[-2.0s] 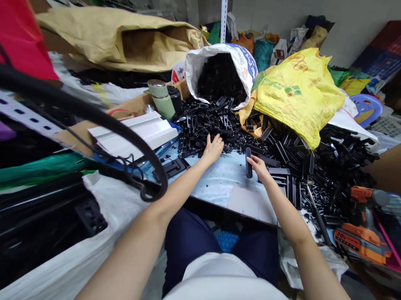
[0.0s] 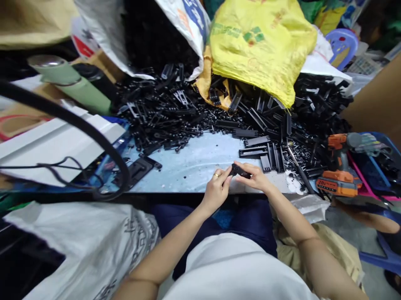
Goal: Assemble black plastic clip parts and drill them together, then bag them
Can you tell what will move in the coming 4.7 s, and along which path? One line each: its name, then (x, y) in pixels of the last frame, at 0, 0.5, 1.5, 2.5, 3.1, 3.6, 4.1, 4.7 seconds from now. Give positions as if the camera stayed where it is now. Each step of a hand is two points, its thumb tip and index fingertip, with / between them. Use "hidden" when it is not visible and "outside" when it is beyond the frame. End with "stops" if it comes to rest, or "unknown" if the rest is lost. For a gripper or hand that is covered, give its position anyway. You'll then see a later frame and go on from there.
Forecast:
black plastic channel clip body: (242, 172) (228, 167) (226, 178) (220, 180) (220, 178) (222, 178) (218, 181) (233, 177)
short black plastic link: (232, 171) (223, 167) hidden hidden hidden hidden hidden (224, 186)
long black plastic lever: hidden hidden (309, 104) (254, 157) (248, 176) (246, 184) (244, 182) (250, 182)
left hand: (230, 175)/(234, 166) (221, 169)/(222, 158) (227, 179)/(233, 172) (241, 169)/(245, 161) (236, 178)/(237, 175) (242, 184)/(239, 175) (241, 191)/(235, 180) (239, 140)/(244, 138)
right hand: (234, 178)/(230, 162) (225, 172)/(222, 159) (292, 112)/(297, 110) (274, 157)/(264, 144) (252, 186)/(253, 183) (247, 189)/(250, 186) (244, 186)/(247, 183) (252, 184)/(253, 179)

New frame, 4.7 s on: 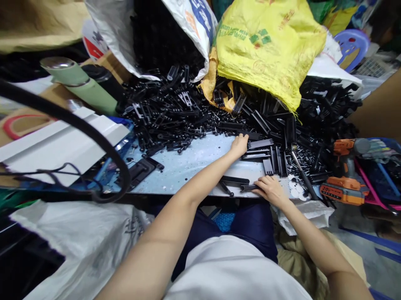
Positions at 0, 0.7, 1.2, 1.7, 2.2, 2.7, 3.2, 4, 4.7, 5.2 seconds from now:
black plastic channel clip body: (235, 180) (233, 179) (235, 178) (236, 179) (236, 179) (242, 183) (257, 245) (228, 141) stops
black plastic channel clip body: hidden hidden hidden hidden hidden hidden (264, 166) (260, 159) (244, 159) (241, 166)
short black plastic link: hidden hidden hidden hidden hidden hidden hidden hidden (209, 160) (226, 170)
left hand: (242, 143)/(247, 140) (214, 172)/(215, 169) (221, 179)/(221, 173) (218, 178)/(223, 171) (223, 178)/(225, 171) (243, 189)/(234, 181) (237, 252)/(252, 217) (181, 142)/(187, 141) (210, 163)/(208, 160) (228, 172)/(226, 167)

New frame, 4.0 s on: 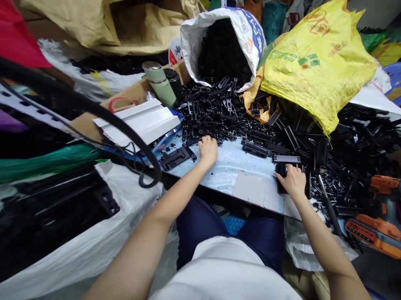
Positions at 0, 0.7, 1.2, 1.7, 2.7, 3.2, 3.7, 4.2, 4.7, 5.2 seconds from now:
black plastic channel clip body: (281, 176) (268, 171) (263, 177) (265, 179) (259, 191) (261, 193) (261, 193) (253, 192) (245, 189) (244, 187)
short black plastic link: hidden (236, 163) (247, 177) (255, 176) (248, 198) (251, 199) (252, 204) hidden hidden hidden
bunch of black plastic channel pieces: (302, 180) (302, 180) (302, 180) (302, 180) (293, 179) (330, 123) (315, 116) stops
long black plastic lever: hidden hidden hidden hidden hidden hidden hidden (291, 182) (264, 187) (265, 185)
left hand: (214, 142)/(219, 142) (237, 167)/(236, 164) (249, 180)/(248, 175) (254, 178)/(258, 171) (247, 192)/(244, 177) (251, 195)/(255, 182) (256, 194)/(264, 190) (271, 188)/(276, 183) (261, 197)/(262, 193) (256, 192)/(256, 187)
right hand: (277, 172)/(283, 169) (261, 174)/(262, 169) (261, 176)/(257, 169) (259, 180)/(255, 166) (282, 182)/(304, 173) (326, 137)/(349, 126) unknown

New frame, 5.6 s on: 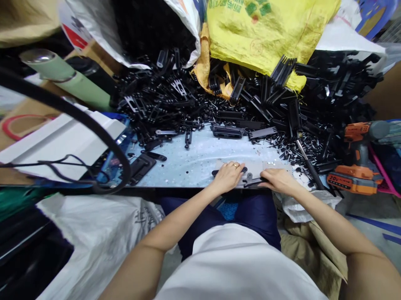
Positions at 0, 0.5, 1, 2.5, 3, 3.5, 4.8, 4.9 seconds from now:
black plastic channel clip body: (228, 172) (228, 174) (226, 176) (243, 172) (245, 172) (250, 172) (226, 141) (226, 141)
black plastic channel clip body: (263, 133) (263, 133) (263, 133) (263, 133) (263, 133) (263, 133) (255, 136) (243, 159)
left hand: (243, 173)/(244, 166) (250, 187)/(245, 170) (247, 182)/(243, 173) (223, 171)/(226, 175) (238, 177)/(241, 170) (249, 178)/(246, 166) (197, 133)/(190, 131) (192, 136)/(187, 133)
right hand: (258, 182)/(262, 177) (253, 184)/(258, 181) (253, 179)/(256, 177) (257, 166)/(255, 169) (258, 169)/(255, 171) (258, 179)/(258, 169) (254, 144)/(254, 137) (246, 159)/(244, 150)

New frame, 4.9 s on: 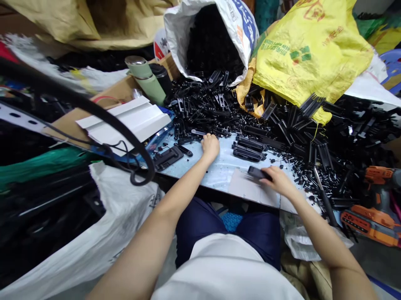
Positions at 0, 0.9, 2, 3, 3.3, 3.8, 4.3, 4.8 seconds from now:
black plastic channel clip body: (259, 174) (261, 174) (258, 186) (251, 184) (250, 184) (245, 185) (255, 186) (252, 183)
short black plastic link: hidden (252, 171) hidden hidden hidden hidden hidden (240, 190)
long black plastic lever: hidden hidden (335, 124) (269, 191) (265, 199) (264, 195) (273, 197) (267, 196)
left hand: (217, 142)/(214, 139) (252, 173)/(256, 164) (247, 183)/(255, 181) (262, 181)/(265, 175) (255, 187)/(259, 184) (263, 200)/(259, 187) (275, 163)/(277, 164) (237, 173)/(240, 174)
right hand: (261, 175)/(261, 167) (256, 177)/(252, 161) (333, 128)/(341, 125) (275, 196)/(269, 191) (270, 202)/(272, 199) (269, 198)/(270, 196) (282, 169)/(281, 168) (273, 189)/(270, 191)

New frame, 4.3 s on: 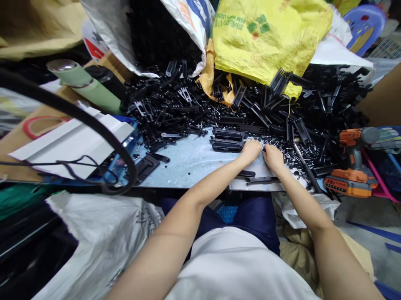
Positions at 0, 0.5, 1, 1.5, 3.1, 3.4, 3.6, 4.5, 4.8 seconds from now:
black plastic channel clip body: (243, 174) (239, 173) (239, 173) (240, 172) (247, 230) (253, 213) (232, 166) (226, 153) (226, 153)
long black plastic lever: (262, 180) (256, 181) (255, 181) (256, 180) (271, 239) (267, 209) hidden hidden hidden
short black plastic link: hidden hidden hidden hidden hidden hidden hidden (171, 140) (188, 148)
left hand: (257, 147)/(260, 148) (219, 166)/(223, 167) (223, 172)/(230, 169) (222, 173)/(226, 169) (237, 222)/(241, 218) (251, 208)/(250, 191) (240, 173)/(239, 162) (170, 139)/(170, 136) (214, 168)/(219, 165)
right hand: (266, 152)/(264, 151) (258, 173)/(256, 176) (254, 175)/(252, 178) (256, 183)/(251, 172) (275, 226)/(267, 221) (248, 178)/(234, 167) (248, 140)/(243, 137) (266, 164)/(261, 159) (256, 159)/(262, 151)

